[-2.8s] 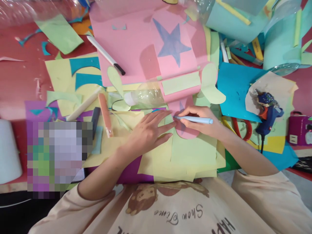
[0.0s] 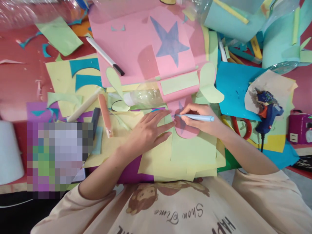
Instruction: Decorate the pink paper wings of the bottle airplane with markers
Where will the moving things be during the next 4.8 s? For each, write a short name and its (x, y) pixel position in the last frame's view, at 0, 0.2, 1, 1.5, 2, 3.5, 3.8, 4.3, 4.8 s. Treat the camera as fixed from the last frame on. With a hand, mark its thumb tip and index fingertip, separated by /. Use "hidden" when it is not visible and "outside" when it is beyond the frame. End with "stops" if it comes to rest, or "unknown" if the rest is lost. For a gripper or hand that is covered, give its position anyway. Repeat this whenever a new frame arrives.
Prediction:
right hand: (181, 120)/(183, 120) (182, 122)/(184, 122) (183, 112)/(184, 118) (180, 111)/(189, 121) (182, 110)/(190, 120) (184, 109)/(191, 120) (184, 112)/(196, 120) (184, 112)/(196, 120) (184, 109)/(192, 119)

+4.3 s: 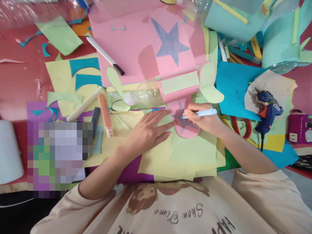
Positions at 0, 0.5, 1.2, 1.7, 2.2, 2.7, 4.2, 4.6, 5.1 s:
light blue marker: (200, 114) (200, 114) (199, 115) (206, 111) (203, 111) (203, 109) (191, 124) (188, 125) (187, 126)
left hand: (169, 131)/(175, 125) (169, 131)/(174, 125) (169, 131)/(175, 125) (143, 114)/(152, 110) (147, 136)/(150, 136) (122, 101)/(119, 100) (168, 126)/(173, 122) (169, 128)/(173, 125) (167, 130)/(171, 126)
right hand: (184, 112)/(196, 120) (185, 109)/(192, 119) (184, 115)/(198, 119) (188, 110)/(195, 118) (191, 111)/(185, 111) (193, 111)/(190, 107) (187, 128)/(181, 122) (186, 129)/(182, 125) (185, 129)/(182, 126)

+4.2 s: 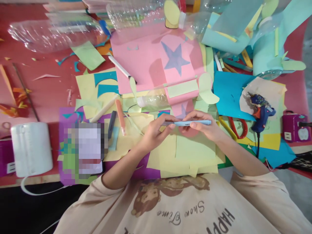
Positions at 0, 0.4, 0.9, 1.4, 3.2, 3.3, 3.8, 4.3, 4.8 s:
bottle airplane with pink wings: (177, 93) (177, 93) (177, 93) (177, 93) (174, 100) (175, 101) (177, 108) (179, 111) (182, 119)
light blue marker: (192, 123) (189, 124) (189, 125) (169, 116) (119, 92) stops
white marker with green tip: hidden hidden hidden hidden hidden hidden hidden (211, 86) (197, 79)
clear cap of green marker: hidden hidden hidden hidden hidden hidden hidden (206, 80) (190, 77)
clear cap of blue marker: (167, 124) (168, 126) (170, 127) (149, 118) (125, 110) stops
bottle airplane with teal wings: (223, 36) (223, 36) (223, 36) (223, 36) (223, 36) (223, 36) (226, 22) (228, 32) (228, 32)
left hand: (173, 124)/(177, 121) (174, 127)/(177, 124) (173, 128)/(176, 125) (146, 115)/(151, 117) (157, 111)/(142, 95) (157, 111)/(142, 95) (159, 114)/(148, 96) (160, 115)/(158, 105) (161, 121)/(163, 107)
right hand: (189, 126)/(184, 122) (188, 127)/(185, 124) (187, 127)/(185, 124) (203, 131)/(196, 113) (219, 85)/(215, 79) (224, 77)/(221, 74) (231, 36)/(235, 40) (207, 89)/(212, 93) (190, 81)/(195, 86)

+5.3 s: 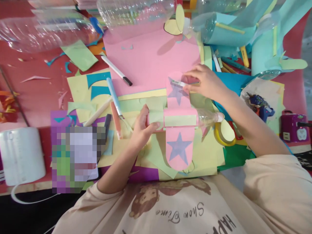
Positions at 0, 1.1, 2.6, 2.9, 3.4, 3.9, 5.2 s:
white marker with green tip: (181, 84) (193, 83) (194, 112) (191, 114) (193, 114) (197, 110) (194, 114)
clear cap of green marker: (174, 82) (188, 85) (191, 76) stops
left hand: (159, 124)/(159, 109) (160, 121)/(158, 109) (166, 119)/(160, 111) stops
right hand: (183, 87)/(184, 79) (191, 77)/(195, 84) (177, 109)/(186, 117) (174, 111)/(184, 118) (175, 117)/(186, 122) (180, 110)/(187, 118) (173, 117)/(179, 122)

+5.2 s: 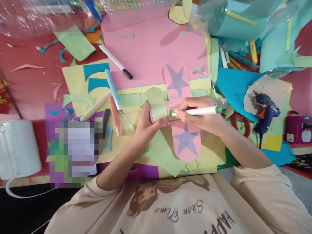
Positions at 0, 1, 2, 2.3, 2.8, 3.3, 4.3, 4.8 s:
white marker with green tip: (198, 111) (199, 111) (200, 110) (201, 109) (202, 107) (213, 96) (207, 114) (207, 116)
right hand: (176, 114)/(182, 120) (177, 114)/(186, 120) (178, 114)/(187, 120) (178, 112)/(189, 119) (179, 110)/(190, 117) (192, 92)/(190, 101) (185, 112)/(188, 117) (184, 117)/(187, 121)

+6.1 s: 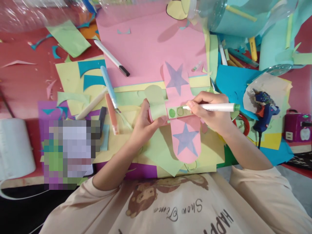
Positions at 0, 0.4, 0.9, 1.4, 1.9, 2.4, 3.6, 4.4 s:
right hand: (187, 104)/(194, 114) (186, 106)/(189, 113) (183, 112)/(188, 119) (184, 109)/(185, 114) (184, 111)/(191, 119) (185, 106)/(189, 114) (186, 106)/(193, 116) (187, 105)/(194, 115)

